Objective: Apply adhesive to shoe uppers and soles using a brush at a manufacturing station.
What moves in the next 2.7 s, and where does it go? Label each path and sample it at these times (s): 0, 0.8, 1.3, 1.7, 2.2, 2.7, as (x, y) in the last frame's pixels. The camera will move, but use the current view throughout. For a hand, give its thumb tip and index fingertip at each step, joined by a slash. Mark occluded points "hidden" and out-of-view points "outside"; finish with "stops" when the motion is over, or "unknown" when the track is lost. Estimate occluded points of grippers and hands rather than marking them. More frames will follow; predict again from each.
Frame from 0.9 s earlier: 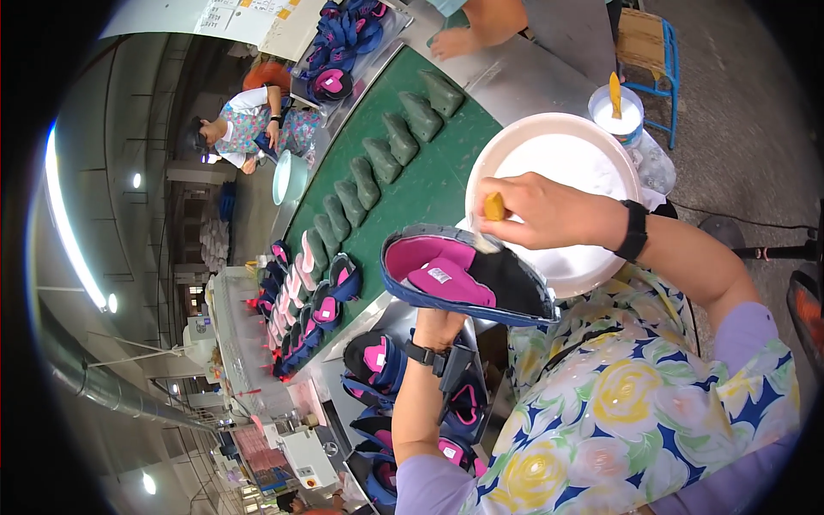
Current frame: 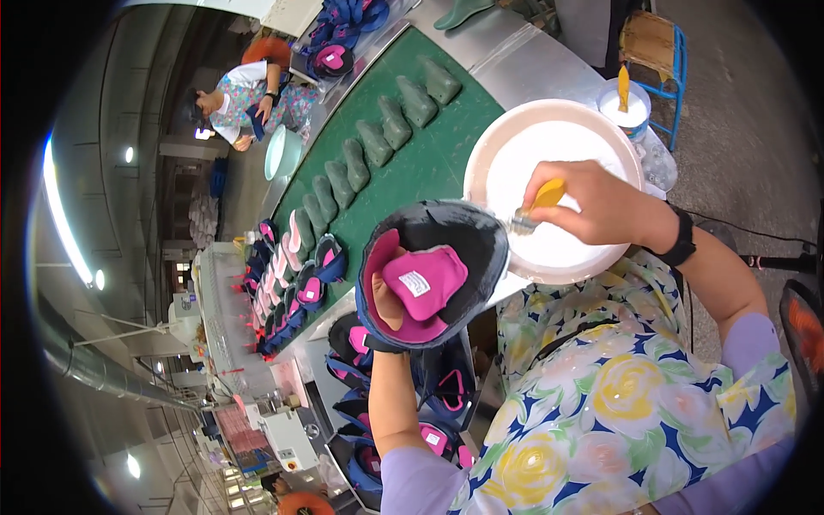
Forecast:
yellow-handled glue brush: (537, 206) (414, 208) (562, 175) (550, 170) (546, 207) (557, 201)
navy shoe upper with pink lining: (431, 274) (449, 269) (365, 237) (343, 244) stops
navy shoe upper with pink lining: hidden hidden (414, 337) (414, 337) (392, 323) (390, 310)
left hand: (390, 266)/(393, 241) (386, 263)/(406, 246) (355, 259)/(347, 249) (348, 267)/(352, 256) (380, 337)/(372, 327) (365, 305)/(364, 299)
right hand: (536, 226)/(534, 208) (433, 212)/(427, 190) (570, 170)/(565, 159) (554, 159)/(552, 150) (545, 212)/(546, 197) (552, 206)/(554, 193)

